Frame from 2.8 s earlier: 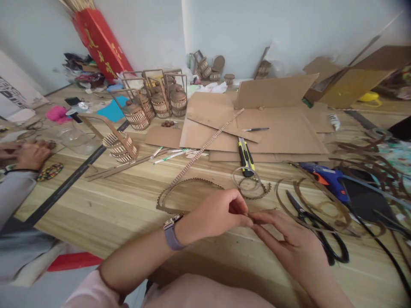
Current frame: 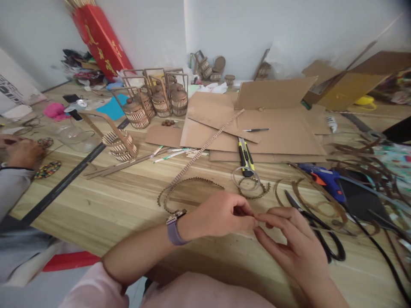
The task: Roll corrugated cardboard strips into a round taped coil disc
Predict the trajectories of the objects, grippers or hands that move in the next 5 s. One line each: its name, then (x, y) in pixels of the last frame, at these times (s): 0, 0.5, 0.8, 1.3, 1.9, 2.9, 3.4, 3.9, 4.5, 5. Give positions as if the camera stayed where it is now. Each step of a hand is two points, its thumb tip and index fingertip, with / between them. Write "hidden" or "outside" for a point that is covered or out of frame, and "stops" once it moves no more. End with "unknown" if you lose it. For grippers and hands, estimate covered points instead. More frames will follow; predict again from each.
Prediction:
brown corrugated cardboard coil: (257, 222) (259, 230) (255, 221) (261, 231) (259, 227) (263, 232) (255, 224) (263, 226) (263, 232) (261, 228)
left hand: (259, 225)/(253, 225) (263, 240)/(260, 236) (258, 227)/(254, 226) (264, 239)/(259, 237) (269, 241)/(255, 233) (274, 245)/(261, 237) (259, 233)/(254, 228) (271, 238)/(262, 232) (265, 240)/(266, 237) (267, 240)/(256, 233)
right hand: (259, 222)/(255, 218) (257, 229)/(258, 231) (257, 222)/(253, 219) (260, 229)/(257, 228) (259, 227)/(256, 225) (261, 230)/(261, 230) (258, 225)/(255, 223) (259, 225)/(258, 224) (259, 230)/(260, 231) (258, 227)/(256, 225)

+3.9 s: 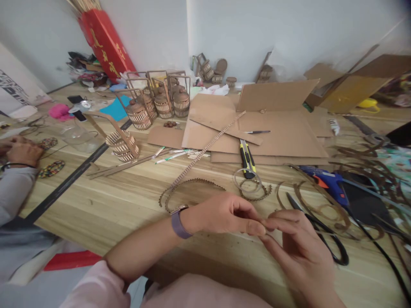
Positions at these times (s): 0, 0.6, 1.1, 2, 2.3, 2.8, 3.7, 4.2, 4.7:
brown corrugated cardboard coil: (265, 228) (264, 234) (262, 230) (267, 235) (257, 221) (266, 235) (265, 228) (266, 233) (256, 219)
left hand: (272, 240)/(263, 234) (266, 242)/(267, 239) (268, 242)/(258, 235) (269, 244)/(263, 239) (261, 230)/(254, 225) (268, 241)/(266, 240) (270, 237)/(263, 233) (269, 244)/(263, 237) (259, 223)/(250, 220)
right hand: (261, 227)/(260, 226) (260, 232)/(261, 233) (260, 229)/(258, 227) (263, 233)/(262, 232) (260, 224)/(255, 220) (261, 232)/(261, 232) (261, 227)/(260, 225) (262, 231)/(261, 231) (258, 221)/(253, 217)

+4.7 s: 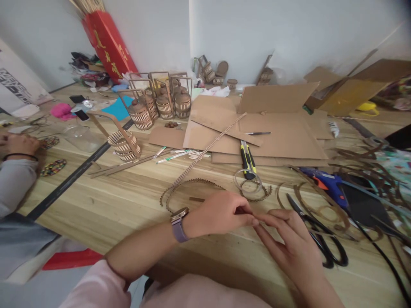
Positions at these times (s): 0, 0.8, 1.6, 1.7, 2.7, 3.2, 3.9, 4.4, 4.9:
brown corrugated cardboard coil: (256, 219) (259, 221) (258, 222) (262, 228) (258, 234) (252, 224) (254, 224) (264, 235) (263, 236)
left hand: (260, 223)/(250, 220) (268, 230)/(252, 224) (268, 232)/(251, 227) (271, 241)/(257, 232) (269, 253)/(258, 240) (259, 234)/(249, 229) (260, 234)/(248, 230) (266, 246)/(262, 241) (270, 252)/(257, 240)
right hand: (259, 221)/(254, 217) (260, 224)/(256, 220) (255, 223)/(253, 223) (257, 226)/(255, 227) (256, 234)/(254, 234) (254, 225)/(251, 223) (255, 226)/(252, 224) (258, 231)/(260, 234) (258, 231)/(257, 233)

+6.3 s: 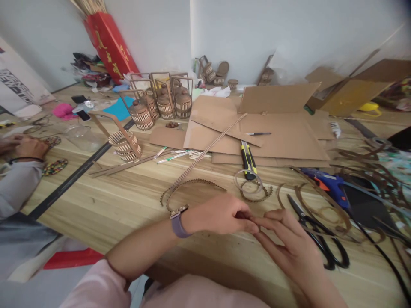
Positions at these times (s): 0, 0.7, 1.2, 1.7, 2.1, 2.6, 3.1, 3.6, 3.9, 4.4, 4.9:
brown corrugated cardboard coil: (254, 222) (262, 233) (259, 237) (251, 226) (257, 240) (248, 226) (264, 240) (247, 204) (255, 209) (255, 215) (257, 219)
left hand: (260, 234)/(249, 232) (263, 242)/(259, 237) (259, 248)/(256, 241) (252, 235)/(243, 233) (261, 255)/(253, 247) (253, 238)/(241, 233) (286, 260)/(256, 246) (260, 194)/(251, 207) (263, 198)/(254, 211) (257, 206)/(257, 216) (256, 224)/(258, 213)
right hand: (255, 226)/(251, 222) (256, 232)/(255, 231) (255, 236)/(254, 236) (251, 228)/(244, 223) (252, 242)/(251, 241) (250, 230)/(244, 227) (260, 246)/(257, 242) (248, 220)/(257, 223) (254, 215)/(254, 221) (257, 220)/(254, 207) (256, 221)/(250, 216)

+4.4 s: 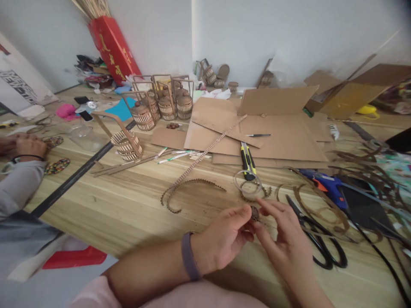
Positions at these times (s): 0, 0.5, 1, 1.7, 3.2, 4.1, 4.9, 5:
brown corrugated cardboard coil: (254, 214) (255, 218) (248, 222) (236, 216) (232, 237) (225, 225) (234, 223) (234, 224)
thin, nearly used-up tape roll: (247, 182) (247, 182) (247, 182) (247, 183) (249, 219) (251, 215) (365, 250) (380, 262)
left hand: (254, 205)/(255, 215) (254, 222)/(256, 212) (243, 224)/(245, 220) (235, 217)/(237, 217) (234, 241)/(241, 243) (227, 226)/(231, 230) (236, 224)/(238, 224) (235, 225)/(239, 225)
right hand: (255, 219)/(252, 206) (255, 220)/(249, 215) (241, 221)/(239, 225) (259, 194)/(251, 193) (267, 222)/(260, 221) (270, 221)/(264, 220) (351, 263)/(349, 259) (363, 269)/(362, 267)

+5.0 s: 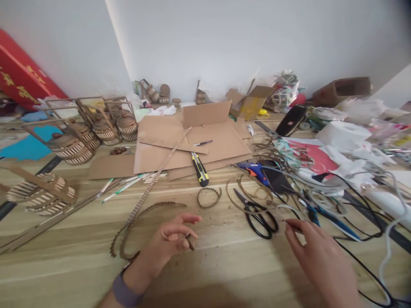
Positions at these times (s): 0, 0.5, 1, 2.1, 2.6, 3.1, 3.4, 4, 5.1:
brown corrugated cardboard coil: (191, 242) (194, 246) (197, 249) (173, 224) (188, 240) (189, 240) (199, 244) (211, 251) (205, 246)
white tape roll with green-printed core: (326, 202) (325, 206) (277, 189) (172, 225) (176, 236) (179, 237) (190, 213) (184, 224) (180, 220)
left hand: (191, 244)/(196, 240) (194, 248)/(199, 243) (197, 252)/(201, 247) (171, 224)/(180, 222) (186, 243)/(194, 236) (186, 243)/(194, 237) (200, 248)/(203, 244) (209, 252)/(206, 252) (205, 247)/(205, 251)
right hand: (283, 228)/(284, 226) (321, 197)/(330, 206) (289, 204)/(287, 202) unknown

